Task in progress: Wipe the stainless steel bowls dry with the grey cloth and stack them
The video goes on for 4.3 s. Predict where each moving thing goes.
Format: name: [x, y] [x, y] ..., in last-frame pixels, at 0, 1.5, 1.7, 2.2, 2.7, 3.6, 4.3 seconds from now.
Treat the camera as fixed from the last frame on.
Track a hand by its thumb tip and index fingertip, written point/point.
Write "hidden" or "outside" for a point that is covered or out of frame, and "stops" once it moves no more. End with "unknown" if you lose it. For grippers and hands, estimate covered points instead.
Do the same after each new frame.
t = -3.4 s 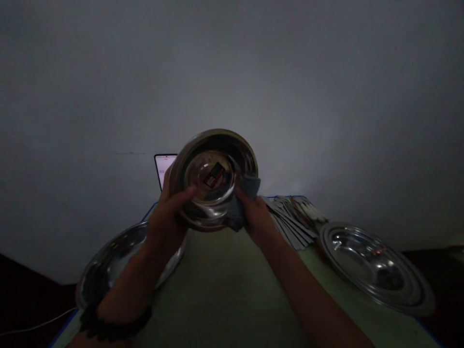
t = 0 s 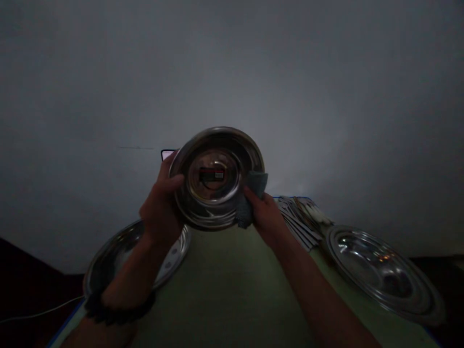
steel bowl with label sticker: [217, 178] [220, 174] [254, 162] [216, 185] [220, 192] [232, 210] [212, 192]
grey cloth: [251, 196] [244, 201] [279, 185] [254, 187] [290, 167] [253, 194] [249, 191]
left hand: [184, 177]/[188, 151] [201, 179]/[196, 167] [206, 181]/[208, 179] [187, 178]/[192, 171] unknown
right hand: [242, 187]/[235, 194] [241, 190]/[233, 199] [272, 176]/[265, 182] [264, 200]/[249, 179] [305, 155]/[290, 152] [257, 179]/[247, 167] [257, 184]/[251, 169]

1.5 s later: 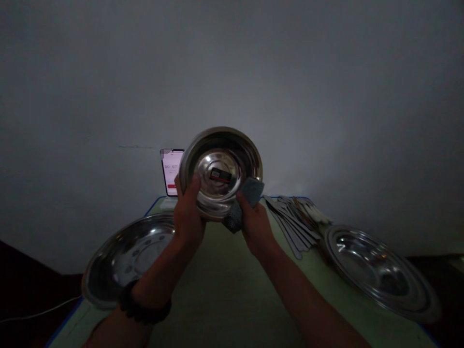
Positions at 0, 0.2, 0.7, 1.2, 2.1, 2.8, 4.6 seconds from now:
steel bowl with label sticker: [220, 174] [254, 162] [216, 185] [220, 192] [232, 209] [212, 192] [232, 217]
grey cloth: [244, 201] [279, 185] [254, 187] [290, 168] [253, 194] [249, 192] [233, 200]
left hand: [202, 179]/[196, 167] [206, 181]/[209, 179] [187, 178]/[192, 171] unknown
right hand: [241, 190]/[233, 198] [272, 177]/[264, 182] [264, 200]/[249, 179] [305, 156]/[290, 153] [258, 179]/[247, 167] [257, 184]/[251, 169] [241, 193]/[233, 165]

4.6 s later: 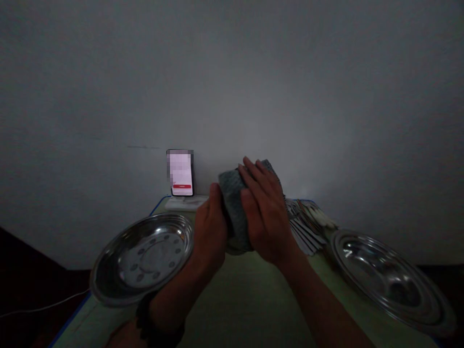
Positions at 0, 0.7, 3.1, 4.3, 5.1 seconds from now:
steel bowl with label sticker: [238, 217] hidden hidden [231, 193] [241, 199]
grey cloth: [239, 201] [230, 193] [257, 190] [252, 202] [261, 195]
right hand: [247, 194]/[240, 166] [228, 207]/[235, 165] [234, 204]/[264, 162] [231, 212]/[247, 172] [249, 198]/[252, 161]

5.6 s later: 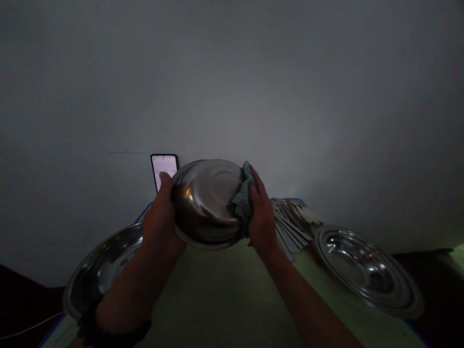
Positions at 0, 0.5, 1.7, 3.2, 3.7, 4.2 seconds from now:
steel bowl with label sticker: [228, 212] [230, 221] [208, 199] [280, 228] [281, 227] hidden
grey cloth: [244, 197] [247, 206] [233, 206] [246, 264] stops
stack of steel bowls: [368, 270] [368, 270] [368, 270] [359, 261] [367, 272] [361, 262]
right hand: [254, 188]/[247, 166] [228, 202]/[219, 179] [239, 196]/[226, 184] [350, 242]/[350, 230] [375, 254]/[370, 243] [363, 244]/[355, 227]

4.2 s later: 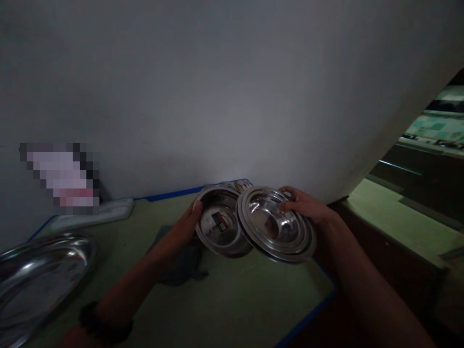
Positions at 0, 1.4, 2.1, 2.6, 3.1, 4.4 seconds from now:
grey cloth: [178, 257] [178, 257] [178, 257] [178, 257] [169, 266] [189, 198]
plain steel bowl: [38, 286] [38, 286] [38, 286] [38, 286] outside [152, 187]
right hand: [278, 209]/[276, 197] [281, 202]/[276, 193] [282, 200]/[280, 189] [163, 246]/[162, 225] [149, 254]/[152, 239] [183, 192]/[188, 188]

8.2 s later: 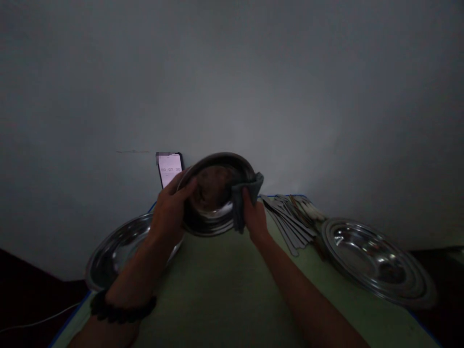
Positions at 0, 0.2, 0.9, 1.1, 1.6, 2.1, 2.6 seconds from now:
grey cloth: [245, 198] [239, 199] [256, 191] [231, 207] [256, 183] [256, 181] [255, 179]
plain steel bowl: [215, 193] [217, 183] [220, 188] [206, 176] [216, 208] [211, 182] [216, 212]
left hand: [202, 181]/[200, 172] [210, 188]/[191, 164] [206, 187]/[203, 160] [190, 176]/[183, 148] [210, 199]/[215, 175] [197, 186]/[181, 163] [208, 197]/[216, 181]
right hand: [239, 190]/[236, 208] [228, 198]/[232, 194] [245, 184]/[244, 197] [228, 192]/[222, 207] [245, 183]/[249, 189] unknown

